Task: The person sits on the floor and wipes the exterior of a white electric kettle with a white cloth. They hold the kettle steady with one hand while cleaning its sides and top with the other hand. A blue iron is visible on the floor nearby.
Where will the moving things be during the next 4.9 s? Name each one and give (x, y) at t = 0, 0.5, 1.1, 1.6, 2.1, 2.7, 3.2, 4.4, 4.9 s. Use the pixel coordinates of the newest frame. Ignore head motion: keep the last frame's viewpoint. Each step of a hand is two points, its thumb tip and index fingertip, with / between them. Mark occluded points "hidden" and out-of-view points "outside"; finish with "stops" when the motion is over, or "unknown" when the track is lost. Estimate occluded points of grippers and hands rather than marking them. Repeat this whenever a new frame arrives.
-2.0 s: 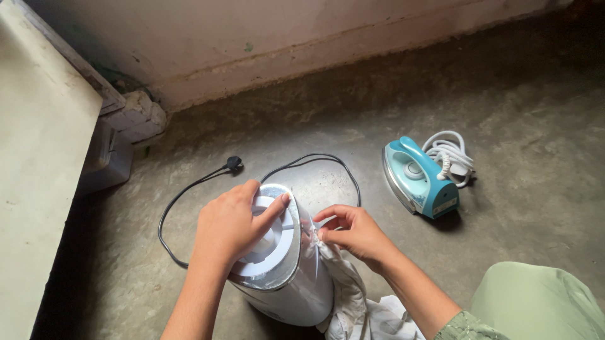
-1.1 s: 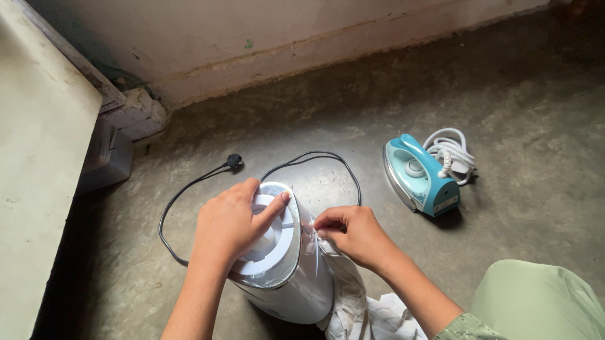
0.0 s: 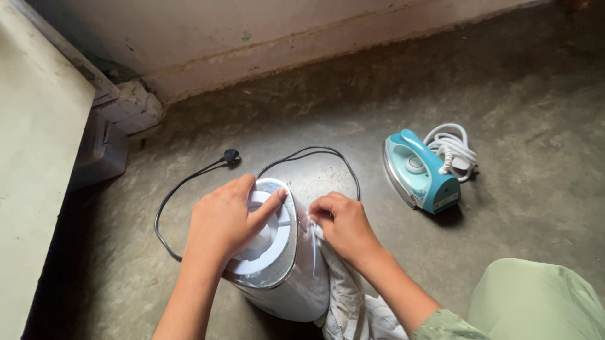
white cloth: (350, 304) (350, 315) (346, 324) (347, 328) (399, 322) (405, 323) (355, 330) (352, 323) (402, 318)
right hand: (314, 216)/(312, 211) (319, 236)/(318, 232) (319, 258)/(317, 254) (319, 254)/(321, 247) (318, 278)/(317, 269) (319, 276)/(316, 267) (318, 272)/(317, 269) (317, 249)/(318, 249) (308, 234)/(307, 221)

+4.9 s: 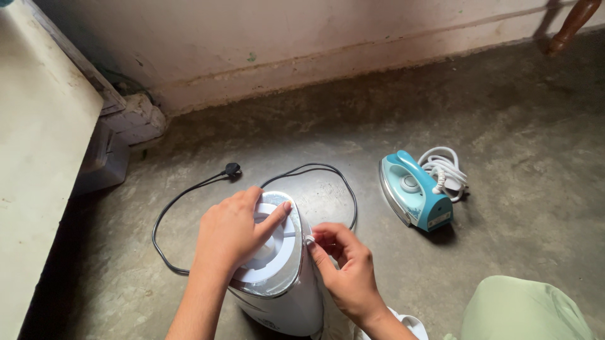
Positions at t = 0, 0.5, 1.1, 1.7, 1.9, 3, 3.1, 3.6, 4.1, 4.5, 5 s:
white cloth: (402, 327) (343, 318) (348, 314) (347, 312) (348, 312) (347, 315) (346, 315) (342, 314) (340, 318) (393, 325) (397, 326)
left hand: (288, 205)/(259, 206) (288, 206)/(259, 208) (289, 206)/(260, 209) (289, 206)/(259, 208) (290, 205)/(260, 208) (289, 205)/(258, 210) (289, 205)/(258, 210) (290, 204)/(261, 199) (271, 229)/(273, 217) (272, 209)/(265, 200) (273, 212)/(263, 200)
right hand: (311, 246)/(311, 233) (317, 241)/(315, 235) (318, 237)/(310, 235) (318, 248)/(314, 236) (318, 246)/(317, 238) (312, 238)/(312, 236) (311, 240)/(309, 237) (317, 241)/(310, 230) (322, 250)/(309, 240) (318, 259)/(314, 247) (329, 277)/(311, 249)

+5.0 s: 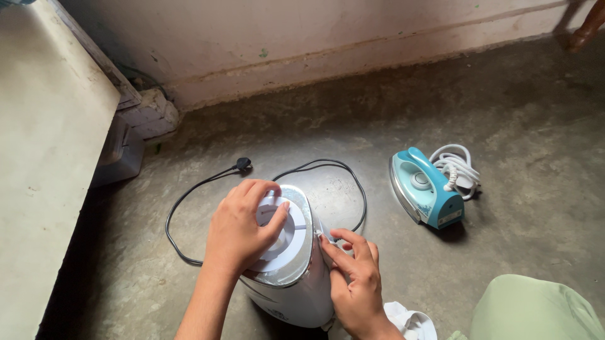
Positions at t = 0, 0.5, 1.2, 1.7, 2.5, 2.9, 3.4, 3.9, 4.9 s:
white cloth: (405, 322) (404, 323) (354, 327) (376, 317) (372, 310) (372, 306) (372, 289) (342, 249) (350, 259)
left hand: (285, 205)/(275, 193) (283, 207)/(274, 196) (226, 216)/(228, 208) (197, 265)/(224, 254) (206, 263)/(236, 252) (208, 261)/(237, 251) (203, 253)/(208, 245) (313, 174)/(303, 178) (301, 163)/(296, 169)
right hand: (338, 272)/(320, 243) (328, 263)/(323, 246) (374, 305)/(360, 291) (394, 280)/(395, 274) (387, 280)/(380, 270) (398, 293)/(376, 260) (398, 267)/(386, 254) (346, 237)/(340, 223) (332, 279)/(327, 263)

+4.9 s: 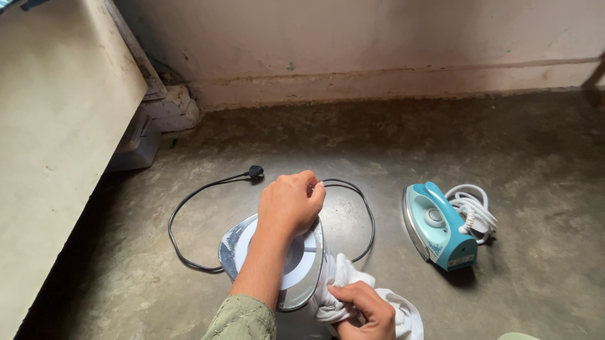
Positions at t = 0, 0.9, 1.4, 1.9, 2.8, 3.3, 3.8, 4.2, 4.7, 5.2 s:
white cloth: (354, 288) (378, 313) (385, 316) (385, 320) (376, 321) (380, 325) (386, 329) (386, 332) stops
right hand: (333, 306)/(331, 289) (315, 337)/(331, 336) (341, 325)/(342, 316) (330, 327)/(337, 319) (331, 331)/(335, 302) (330, 317)/(339, 292) (337, 298)/(334, 289) (336, 302)/(339, 295) (335, 306)/(335, 297) (330, 313)/(330, 301)

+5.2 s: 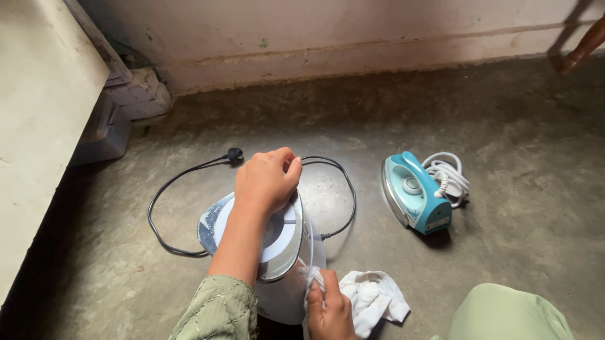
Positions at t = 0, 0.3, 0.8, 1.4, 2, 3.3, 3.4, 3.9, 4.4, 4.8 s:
white cloth: (366, 298) (365, 301) (366, 302) (357, 298) (356, 298) (358, 305) (364, 304) (371, 308) (333, 297) (335, 296)
left hand: (298, 159)/(293, 165) (297, 159)/(292, 164) (296, 161)/(291, 166) (299, 160)/(294, 165) (303, 159)/(298, 166) (261, 180)/(251, 205) (259, 181)/(250, 209) (260, 180)/(249, 199) stops
right hand: (315, 284)/(314, 273) (315, 287)/(316, 274) (312, 296)/(314, 277) (296, 302)/(314, 256) (307, 293)/(314, 247) (313, 273)/(324, 237) (324, 240)/(321, 210) (318, 249)/(319, 212) (317, 233)/(319, 203) (321, 226)/(318, 202)

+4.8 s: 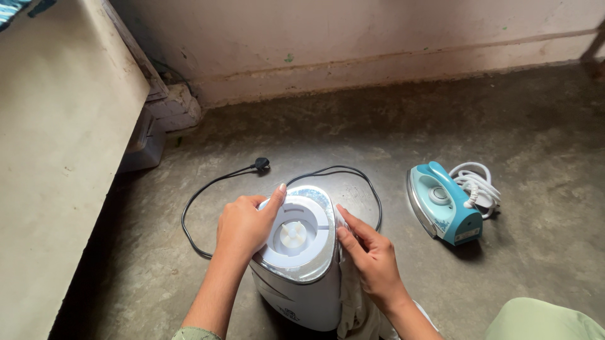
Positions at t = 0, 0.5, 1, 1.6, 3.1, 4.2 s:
white cloth: (356, 302) (355, 300) (354, 300) (361, 287) (385, 307) (369, 311)
left hand: (284, 189)/(272, 207) (284, 189)/(273, 207) (283, 188)/(272, 208) (283, 188)/(274, 209) (276, 192)/(269, 205) (262, 193)/(261, 198)
right hand: (342, 233)/(339, 210) (339, 233)/(339, 214) (341, 230)/(340, 215) (334, 202)/(330, 190) (365, 275)/(348, 236) (370, 220)/(337, 206)

